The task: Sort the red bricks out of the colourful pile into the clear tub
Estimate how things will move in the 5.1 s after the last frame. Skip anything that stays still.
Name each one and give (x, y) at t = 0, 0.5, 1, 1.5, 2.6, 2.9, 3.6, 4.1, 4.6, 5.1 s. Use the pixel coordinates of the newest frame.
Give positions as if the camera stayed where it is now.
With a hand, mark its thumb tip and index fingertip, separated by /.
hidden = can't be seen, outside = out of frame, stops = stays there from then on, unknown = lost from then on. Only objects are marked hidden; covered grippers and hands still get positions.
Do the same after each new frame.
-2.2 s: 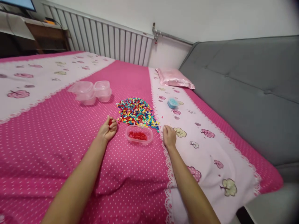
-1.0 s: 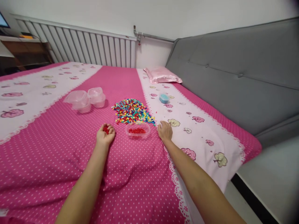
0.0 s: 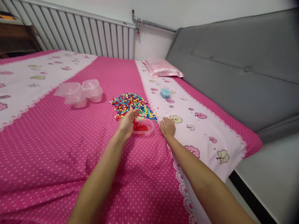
clear oblong plastic tub: (143, 128) (143, 128) (143, 128) (143, 128) (144, 125) (144, 124) (149, 123) stops
left hand: (131, 108)/(138, 110) (120, 101)/(133, 104) (116, 117)/(116, 113) (123, 123)/(121, 115) (123, 122)/(120, 116) (122, 122)/(120, 116) (121, 122)/(120, 116) (119, 122)/(117, 119) (116, 124)/(116, 121) (118, 123)/(117, 124)
right hand: (163, 121)/(163, 118) (158, 121)/(160, 116) (152, 119)/(152, 113) (152, 125)/(152, 116) (146, 135)/(152, 124) (144, 135)/(149, 129) (155, 127)/(159, 118) (148, 129)/(156, 116) (152, 131)/(156, 115) (154, 128)/(157, 117)

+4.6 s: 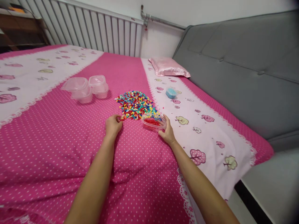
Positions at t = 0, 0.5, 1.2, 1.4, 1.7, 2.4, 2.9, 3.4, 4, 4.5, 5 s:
left hand: (121, 122)/(121, 118) (123, 120)/(122, 122) (121, 112)/(121, 115) (135, 113)/(134, 115) (145, 118)/(144, 118) (123, 120)/(126, 117) (124, 119)/(125, 118) (122, 118)/(124, 117) (121, 117)/(123, 115) (123, 117)/(121, 110) (127, 113)/(129, 110)
right hand: (158, 130)/(163, 115) (160, 128)/(164, 117) (160, 128)/(163, 117) (160, 128)/(163, 117) (159, 129)/(162, 115) (160, 129)/(160, 118) (160, 129)/(160, 118) (160, 129)/(160, 121) stops

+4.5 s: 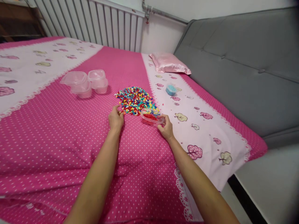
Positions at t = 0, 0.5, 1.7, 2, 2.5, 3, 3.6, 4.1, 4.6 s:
left hand: (123, 113)/(120, 106) (126, 109)/(128, 105) (148, 121)/(148, 114) (144, 123)/(146, 110) (141, 117)/(140, 114) (129, 123)/(132, 121) (129, 117)/(128, 116) (132, 116)/(132, 117) (141, 115)/(144, 114)
right hand: (158, 125)/(159, 117) (158, 125)/(159, 117) (155, 124)/(166, 110) (153, 124)/(159, 117) (154, 123)/(160, 120) (154, 123)/(160, 120) (154, 123)/(159, 120) (154, 123)/(159, 120) (151, 126)/(157, 119)

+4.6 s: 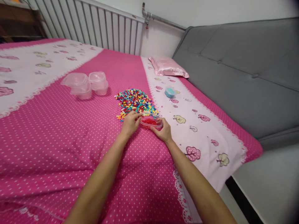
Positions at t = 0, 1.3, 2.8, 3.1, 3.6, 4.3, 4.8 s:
left hand: (141, 117)/(144, 116) (124, 116)/(125, 115) (145, 117)/(146, 117) (130, 112)/(131, 112) (125, 116)/(128, 115) (131, 113)/(131, 111) (145, 117)/(146, 115)

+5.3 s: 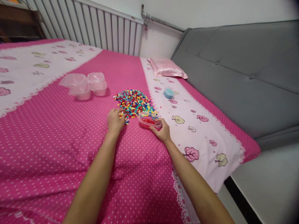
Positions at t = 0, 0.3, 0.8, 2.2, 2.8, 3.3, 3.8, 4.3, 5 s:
left hand: (125, 114)/(126, 111) (123, 117)/(121, 116) (122, 118)/(122, 118) (142, 117)/(145, 116) (126, 116)/(128, 112) (124, 117)/(126, 115) (123, 118)/(125, 116) (131, 113)/(132, 111) (136, 114)/(137, 110)
right hand: (150, 127)/(155, 122) (150, 127)/(155, 122) (150, 127)/(155, 122) (150, 127)/(155, 122) (150, 127)/(155, 122) (150, 127)/(155, 122) (150, 127)/(155, 122) (150, 127)/(155, 122) (149, 128)/(158, 114)

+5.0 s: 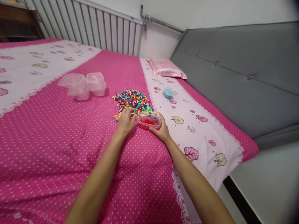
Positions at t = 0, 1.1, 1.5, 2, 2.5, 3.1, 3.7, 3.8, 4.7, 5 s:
left hand: (136, 114)/(136, 111) (132, 118)/(130, 117) (131, 118)/(129, 117) (131, 118)/(130, 118) (137, 113)/(136, 111) (141, 115)/(141, 112) (134, 117)/(136, 114) (134, 118)/(135, 115) (129, 115)/(129, 111) (132, 117)/(133, 117)
right hand: (149, 129)/(157, 114) (152, 126)/(159, 121) (151, 126)/(159, 121) (151, 126)/(158, 121) (149, 128)/(156, 122) stops

